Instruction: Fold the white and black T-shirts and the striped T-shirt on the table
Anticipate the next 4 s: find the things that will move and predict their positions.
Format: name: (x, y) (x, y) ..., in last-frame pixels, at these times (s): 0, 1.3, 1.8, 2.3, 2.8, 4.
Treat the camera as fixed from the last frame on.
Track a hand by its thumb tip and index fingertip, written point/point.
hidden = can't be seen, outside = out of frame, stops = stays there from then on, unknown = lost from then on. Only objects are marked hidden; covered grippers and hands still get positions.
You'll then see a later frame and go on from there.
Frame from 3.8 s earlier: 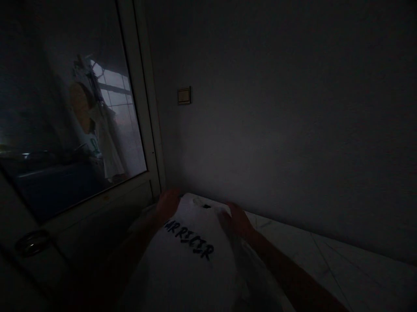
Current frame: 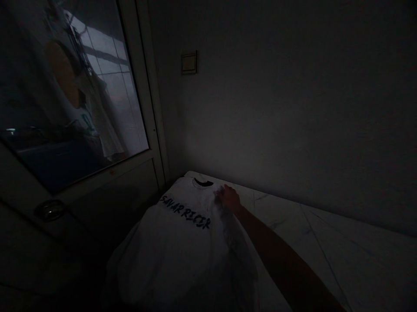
white T-shirt with dark lettering: (182, 247) (180, 275) outside outside (295, 257) outside
right hand: (218, 192)/(223, 187) outside/(227, 294) outside unknown

